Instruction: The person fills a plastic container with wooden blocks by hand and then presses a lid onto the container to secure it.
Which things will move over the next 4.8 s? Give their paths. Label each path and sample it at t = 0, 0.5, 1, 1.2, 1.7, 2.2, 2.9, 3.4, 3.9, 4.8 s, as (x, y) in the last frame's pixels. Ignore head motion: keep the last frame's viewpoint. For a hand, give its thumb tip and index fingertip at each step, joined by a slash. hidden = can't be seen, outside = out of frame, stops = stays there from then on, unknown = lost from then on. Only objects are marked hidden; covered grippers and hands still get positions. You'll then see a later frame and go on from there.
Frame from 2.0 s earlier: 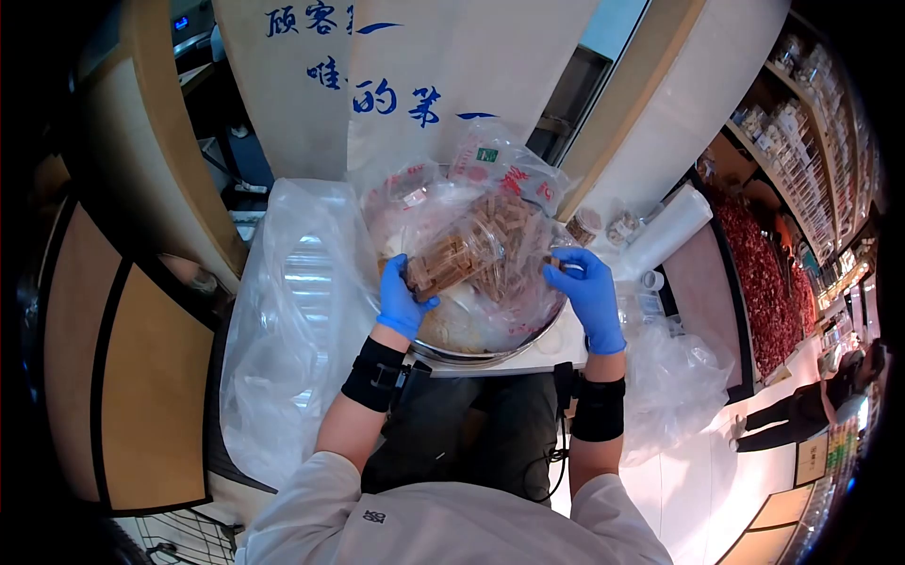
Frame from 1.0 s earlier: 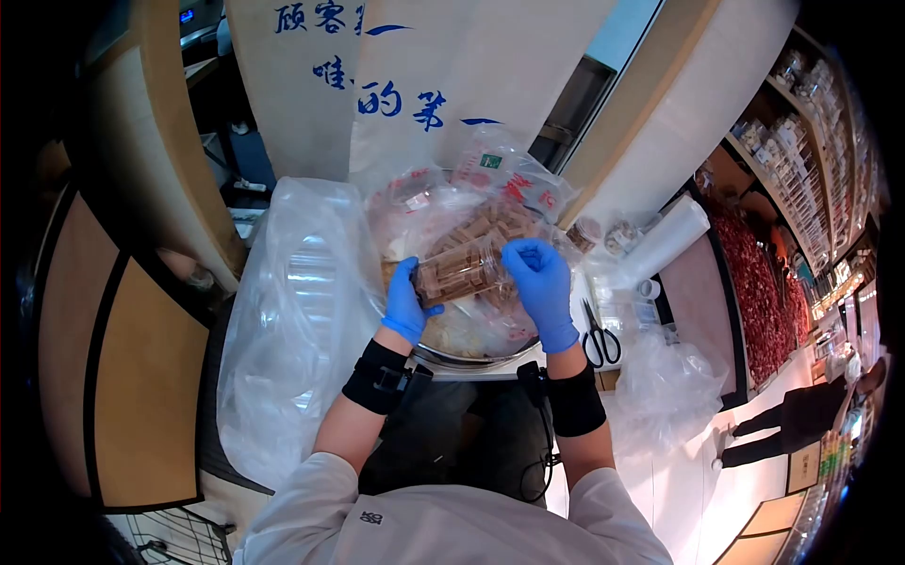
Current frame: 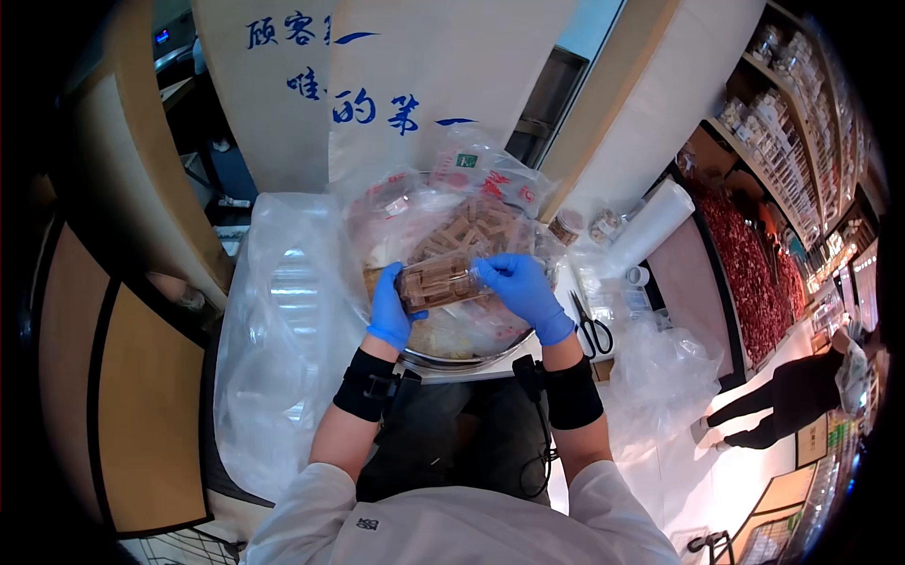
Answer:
clear plastic jar: (441, 282) (429, 275) (424, 278) (426, 278) (439, 288) (438, 298) (434, 289) (422, 280) (426, 281) (442, 277)
left hand: (396, 260)/(410, 262) (392, 262)/(408, 262) (393, 261)/(410, 262) (390, 262)/(404, 261) (398, 263)/(419, 263) (403, 261)/(428, 263) (398, 264)/(406, 276) (398, 257)/(409, 255) stops
right hand: (476, 273)/(479, 269) (477, 300)/(480, 270) (490, 310)/(487, 290) (521, 265)/(510, 272) (503, 284)/(504, 267) (494, 286)/(499, 273) (482, 291)/(492, 270) (482, 289)/(490, 270) (491, 288)/(501, 275) (478, 293)/(498, 262)

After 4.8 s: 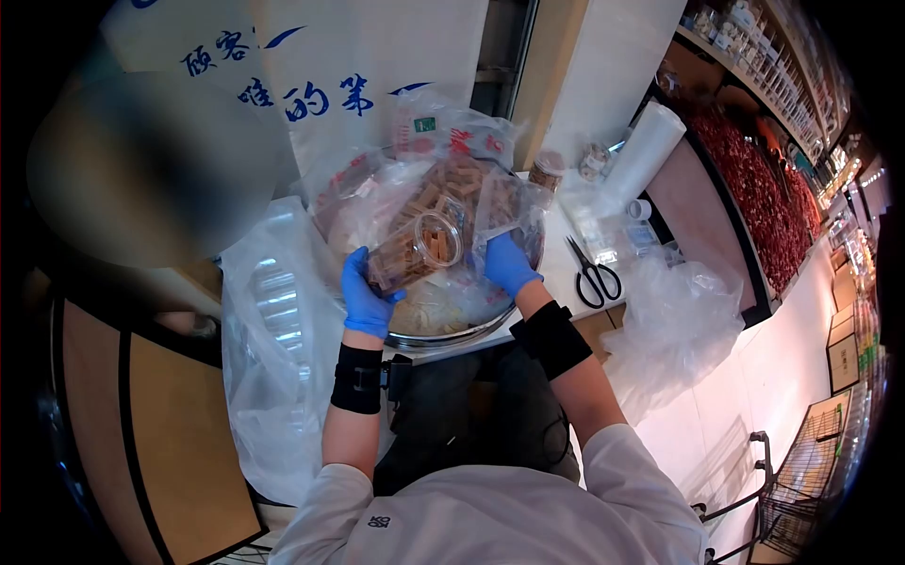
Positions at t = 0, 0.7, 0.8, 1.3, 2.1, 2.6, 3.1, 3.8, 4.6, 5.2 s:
handful of wooden blocks: hidden hidden hidden hidden (491, 249) (506, 247) (447, 232) (453, 226) hidden hidden
right hand: (465, 259)/(481, 222) (461, 264)/(473, 224) (468, 257)/(477, 230) (483, 246)/(485, 236) (486, 255)/(489, 237) (510, 254)/(515, 230) (436, 240)/(454, 223) (460, 226)/(462, 220) (445, 243)/(435, 217) (460, 223)/(465, 215)

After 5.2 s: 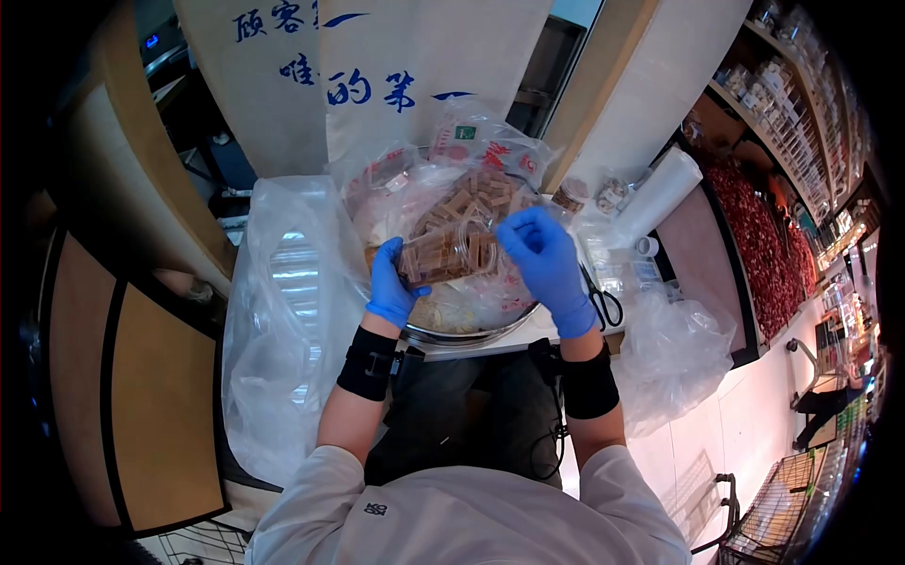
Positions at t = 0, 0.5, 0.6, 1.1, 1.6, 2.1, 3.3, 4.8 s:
handful of wooden blocks: hidden hidden hidden hidden hidden (523, 259) (502, 247) hidden
right hand: (504, 229)/(508, 223) (490, 251)/(488, 235) (487, 249)/(488, 235) (514, 258)/(516, 252) (496, 262)/(498, 244) (518, 264)/(521, 250) (507, 244)/(516, 226) (487, 257)/(503, 235)

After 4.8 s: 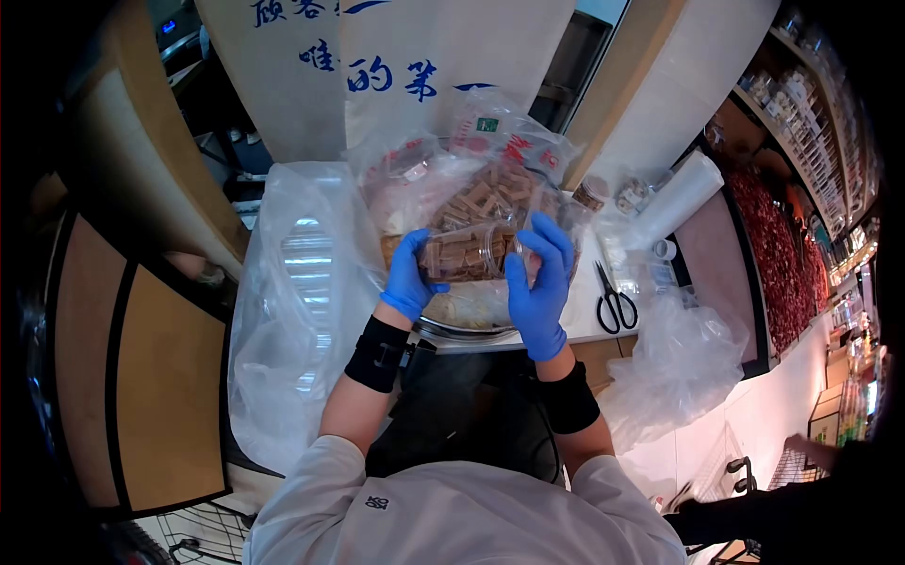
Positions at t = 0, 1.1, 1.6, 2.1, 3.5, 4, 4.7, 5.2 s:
clear plastic jar: (467, 254) (455, 241) (402, 222) (437, 229) (442, 228) (451, 236) (452, 234) (458, 244)
handful of wooden blocks: hidden hidden hidden hidden (554, 255) (482, 208) (467, 208) (469, 214)
left hand: (421, 227)/(439, 233) (405, 230)/(421, 227) (397, 231)/(426, 219) (404, 230)/(434, 224) (406, 232)/(435, 227) (413, 233)/(441, 226) (415, 233)/(444, 223) (437, 240)/(464, 240)
right hand: (507, 252)/(524, 230) (547, 254)/(546, 251) (500, 264)/(512, 251) (494, 271)/(503, 251) (548, 265)/(556, 240) (479, 222)/(482, 182) (461, 227)/(459, 181) (451, 230)/(457, 177)

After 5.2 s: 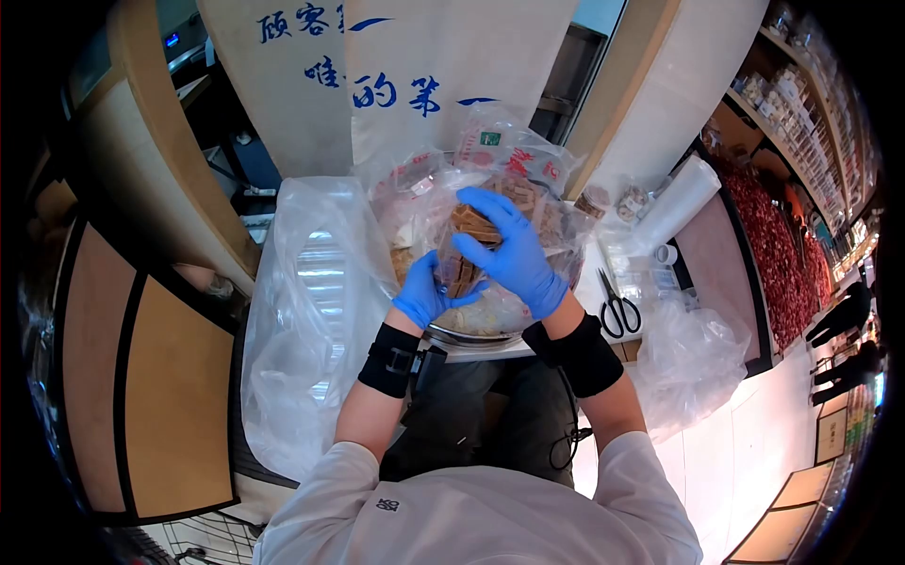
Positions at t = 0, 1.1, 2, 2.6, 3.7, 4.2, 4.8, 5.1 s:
clear plastic jar: (465, 254) (484, 281) (487, 279) (493, 272) (492, 277) stops
handful of wooden blocks: hidden hidden hidden hidden hidden (544, 262) (489, 256) (503, 244)
left hand: (445, 250)/(471, 250) (498, 286)/(484, 242) (502, 287)/(492, 253) (514, 276)/(502, 240) (511, 288)/(502, 254) (504, 287)/(499, 255) (491, 279)/(473, 247) (494, 286)/(476, 250)
right hand: (460, 240)/(465, 190) (498, 263)/(494, 248) (539, 264)/(538, 256) (537, 258)/(539, 259) (542, 254)/(542, 258) (538, 254)/(540, 258) (497, 258)/(496, 246) (515, 249)/(515, 239)

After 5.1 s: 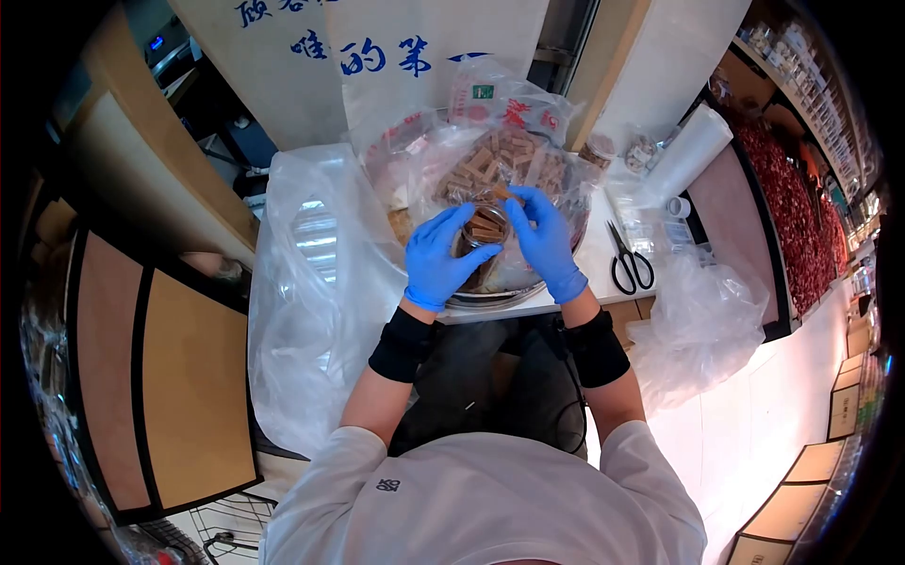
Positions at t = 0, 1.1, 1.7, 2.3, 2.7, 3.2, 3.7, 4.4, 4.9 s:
round clear plastic lid: hidden hidden hidden hidden hidden hidden hidden (529, 208) (485, 223)
left hand: (489, 241)/(467, 205) (492, 247)/(460, 199) (485, 248)/(457, 218) (489, 248)/(467, 205) (492, 250)/(477, 203) (498, 257)/(493, 221) (500, 257)/(501, 220) (497, 252)/(467, 203) (491, 261)/(479, 213)
right hand: (510, 202)/(510, 191) (502, 202)/(501, 184) (473, 221)/(475, 211) (483, 217)/(498, 213) (531, 189)/(533, 194) (520, 216)/(525, 207) (588, 248)/(600, 229) (525, 231)/(526, 182) (477, 242)/(483, 192)

